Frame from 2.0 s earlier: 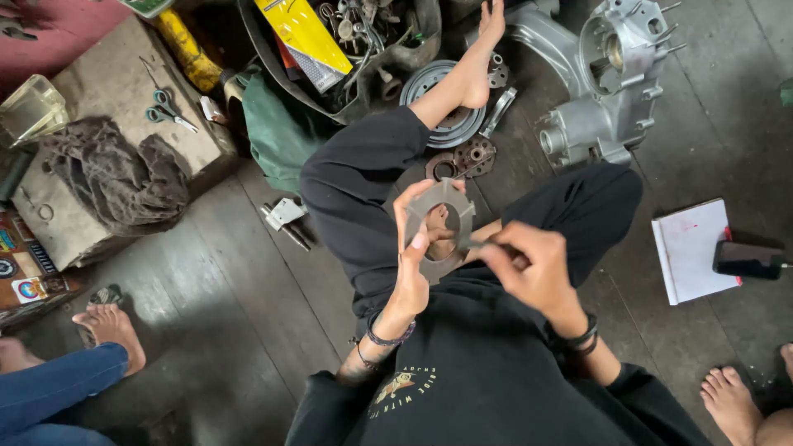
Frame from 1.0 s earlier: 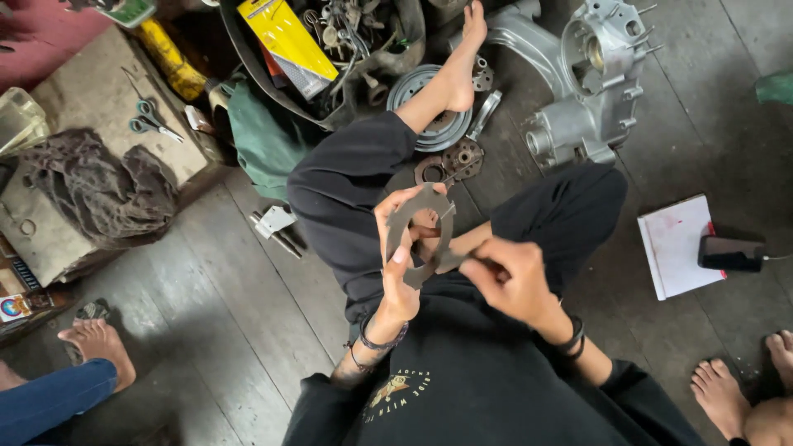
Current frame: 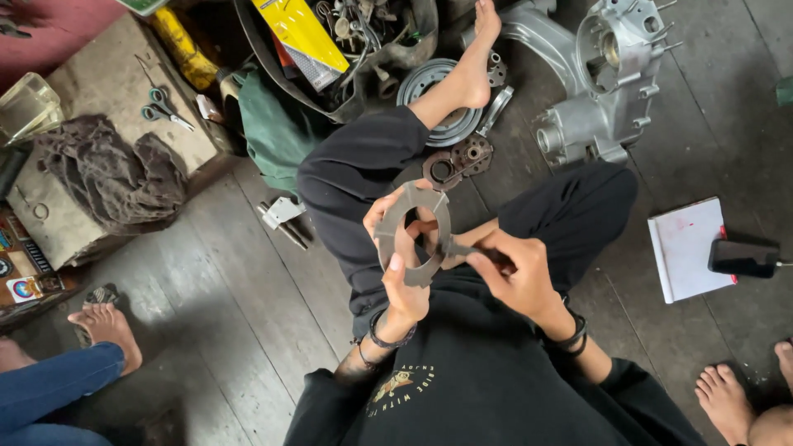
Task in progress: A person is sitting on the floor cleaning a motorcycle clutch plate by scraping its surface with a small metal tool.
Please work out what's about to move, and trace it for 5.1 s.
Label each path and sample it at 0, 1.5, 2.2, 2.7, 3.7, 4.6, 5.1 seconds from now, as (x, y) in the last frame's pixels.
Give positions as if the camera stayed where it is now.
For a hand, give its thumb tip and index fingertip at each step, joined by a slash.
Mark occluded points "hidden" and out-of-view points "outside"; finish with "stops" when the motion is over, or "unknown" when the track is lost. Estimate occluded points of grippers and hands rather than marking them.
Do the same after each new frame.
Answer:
ring-shaped metal clutch plate: (414, 233) (485, 254) (474, 257) (468, 255) (482, 244) (505, 244) (494, 282)
small dark metal brush tool: (473, 251) (531, 255) (526, 258) (515, 255) (518, 215) (522, 228) (560, 266)
left hand: (397, 256)/(412, 196) (464, 287)/(501, 221) (453, 282)/(498, 223) (445, 280)/(489, 216) (456, 291)/(502, 201) (474, 279)/(530, 206) (459, 290)/(525, 242)
right hand: (474, 249)/(479, 260) (496, 285)/(523, 258) (474, 285)/(518, 261) (474, 283)/(516, 256) (513, 234)/(530, 193) (516, 248)/(540, 207) (729, 332)/(791, 411)

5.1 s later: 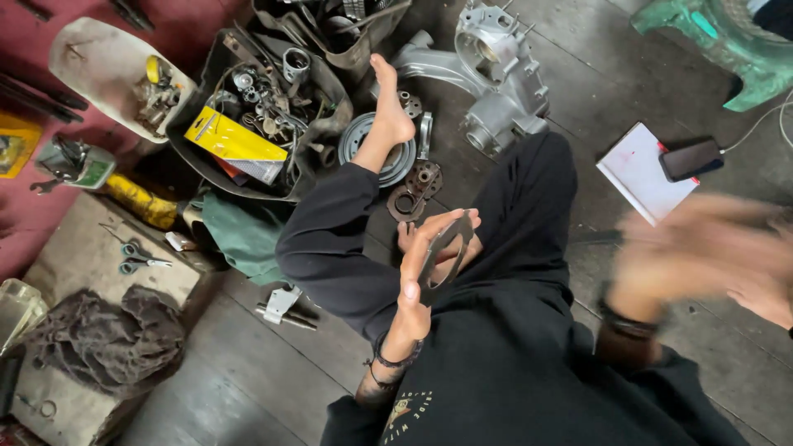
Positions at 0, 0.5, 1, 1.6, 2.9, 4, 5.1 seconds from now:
ring-shaped metal clutch plate: (447, 258) (475, 312) (461, 301) (440, 253) (436, 241) (440, 245) (449, 245)
small dark metal brush tool: (510, 224) (559, 242) (521, 237) (452, 224) (465, 240) (460, 256) (474, 198)
left hand: (417, 274)/(461, 215) (435, 301)/(484, 282) (402, 286)/(474, 279) (433, 272)/(448, 211) (438, 270)/(436, 198) (440, 284)/(441, 201) (460, 288)/(444, 202)
right hand: (681, 216)/(750, 255) (547, 261)/(500, 233) (527, 244)/(511, 239) (461, 236)/(456, 226) (469, 255)/(471, 247) (466, 270)/(465, 264) (474, 217)/(476, 217)

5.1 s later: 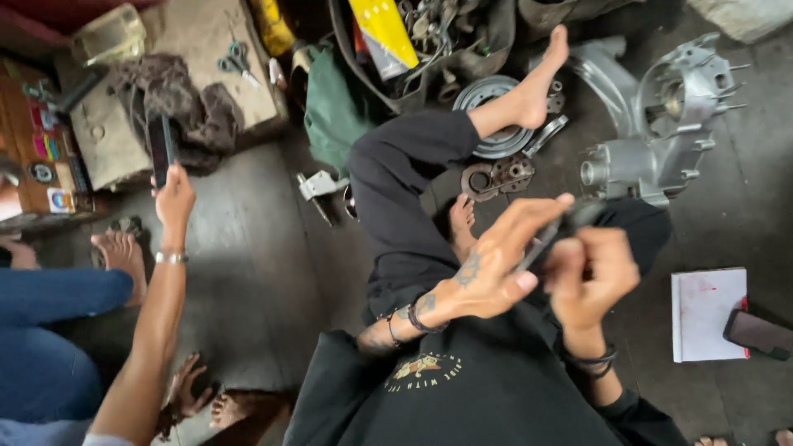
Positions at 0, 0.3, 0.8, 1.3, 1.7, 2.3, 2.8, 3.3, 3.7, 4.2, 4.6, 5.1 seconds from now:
ring-shaped metal clutch plate: (541, 243) (537, 234) (536, 244) (539, 243) (544, 244) (558, 248) (565, 253) (557, 247) (555, 245) (561, 256) (550, 255) (531, 255)
small dark metal brush tool: (580, 221) (566, 224) (576, 233) (582, 229) (589, 227) (571, 244) (557, 257) (514, 284) (507, 280) (543, 264) (517, 284) (510, 296)
left hand: (527, 285)/(562, 202) (519, 272)/(558, 197) (534, 273)/(560, 205) (535, 275)/(559, 207) (542, 279)/(567, 206) (526, 278)/(589, 209) (547, 275)/(595, 218) (542, 270)/(582, 213) (541, 268)/(576, 210) (548, 288)/(583, 219) (533, 290)/(567, 206) (519, 281)/(554, 218)
right hand: (568, 236)/(564, 238) (551, 242)/(551, 248) (569, 256)/(570, 253) (576, 252)/(574, 252) (577, 253)/(576, 252) (566, 260)/(560, 258) (550, 271)/(548, 269) (512, 293)/(519, 285) (504, 292)/(508, 284) (539, 276)/(541, 271) (521, 292)/(518, 286) (514, 301)/(509, 296)

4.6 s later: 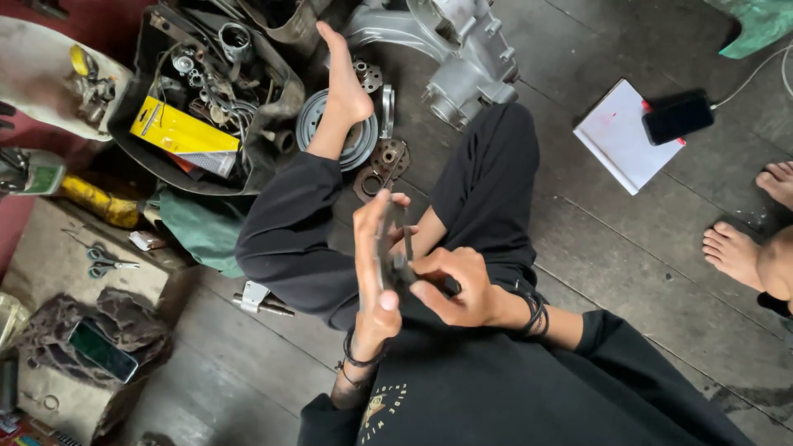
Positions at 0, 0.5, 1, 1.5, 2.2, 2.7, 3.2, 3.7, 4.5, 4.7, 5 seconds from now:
ring-shaped metal clutch plate: (393, 248) (389, 253) (381, 261) (358, 259) (354, 262) (352, 259) (350, 260) (357, 261) (363, 267) (353, 262) (353, 263)
small dark metal brush tool: (411, 273) (411, 288) (411, 276) (406, 248) (402, 273) (401, 244) (396, 279) (408, 236) (404, 237) (396, 242) (405, 244)
left hand: (388, 299)/(384, 190) (385, 290)/(392, 200) (401, 333)/(382, 201) (336, 302)/(347, 211) (327, 301)/(340, 212) (321, 294)/(342, 204) (314, 297)/(338, 205) (325, 299)/(349, 208) (344, 308)/(358, 217) (332, 303)/(346, 213) (333, 310)/(347, 211)
right hand: (417, 277)/(414, 273) (415, 292)/(412, 288) (412, 280)/(414, 279) (413, 257)/(411, 254) (403, 269)/(406, 267) (408, 247)/(414, 250) (400, 285)/(407, 280) (416, 242)/(416, 238) (410, 247)/(410, 240) stops

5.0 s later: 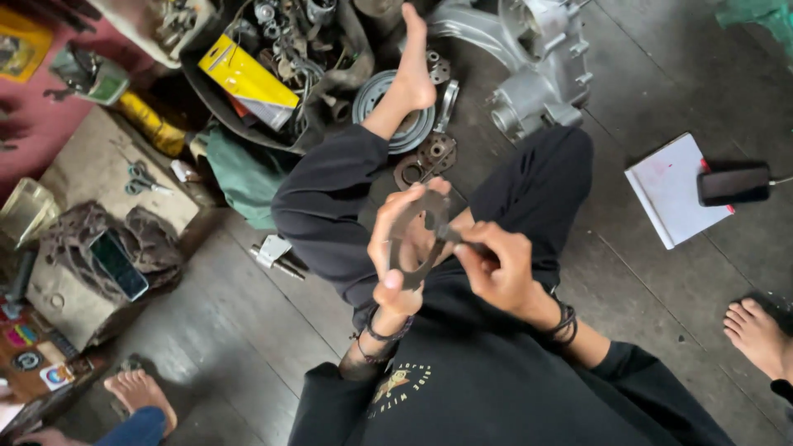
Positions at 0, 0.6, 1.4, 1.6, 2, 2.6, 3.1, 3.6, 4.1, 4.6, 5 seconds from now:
ring-shaped metal clutch plate: (416, 239) (431, 249) (434, 244) (428, 242) (442, 243) (446, 242) (452, 246) (445, 247) (445, 237) (446, 252) (443, 257)
small dark metal brush tool: (455, 238) (467, 212) (464, 197) (451, 225) (471, 203) (468, 217) (479, 214) (461, 255) (512, 212) (485, 210) (469, 239)
left hand: (390, 278)/(421, 188) (417, 307)/(442, 186) (450, 300)/(438, 185) (444, 293)/(437, 188) (450, 293)/(451, 191) (448, 303)/(454, 198) (482, 301)/(463, 193) (480, 297)/(461, 193) (430, 283)/(466, 185) (468, 307)/(465, 195) (465, 308)/(457, 199)
right hand: (457, 247)/(461, 242) (466, 221)/(468, 209) (468, 217)/(462, 209) (451, 238)/(454, 236) (474, 218)/(469, 215) (468, 235)/(469, 233) (481, 231)/(478, 226) (462, 262)/(467, 258) (526, 217)/(508, 185) (477, 224)/(490, 191) (461, 261)/(475, 217)

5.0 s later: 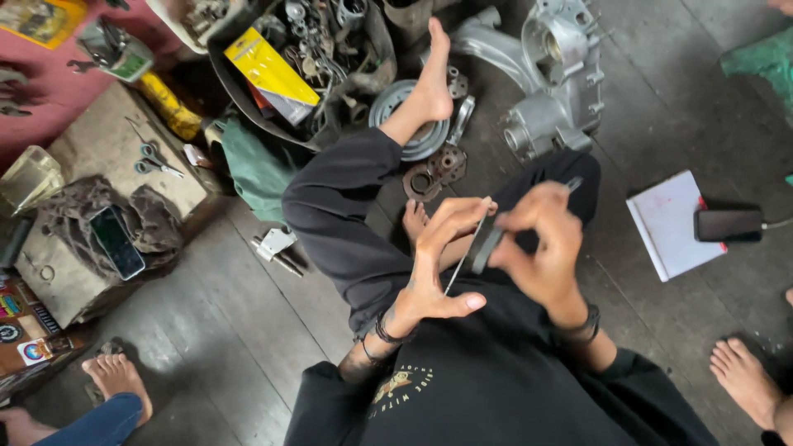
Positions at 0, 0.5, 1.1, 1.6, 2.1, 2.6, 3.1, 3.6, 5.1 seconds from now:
ring-shaped metal clutch plate: (467, 253) (453, 242) (452, 240) (440, 232) (448, 239) (459, 256) (460, 256) (464, 267) (460, 246)
small dark metal brush tool: (491, 242) (494, 204) (491, 199) (465, 219) (477, 209) (492, 212) (477, 256) (493, 241) (499, 220)
left hand: (484, 303)/(487, 200) (478, 293)/(471, 191) (478, 283)/(469, 193) (463, 261)/(457, 181) (471, 274)/(464, 188) (479, 305)/(474, 201) (482, 306)/(477, 201) (476, 330)/(482, 213) (474, 290)/(480, 203)
right hand: (482, 261)/(497, 223) (490, 220)/(498, 192) (503, 200)/(495, 194) (468, 225)/(463, 231) (478, 220)/(475, 224) (494, 221)/(491, 227) (471, 265)/(476, 255) (492, 250)/(490, 246) (498, 221)/(493, 236)

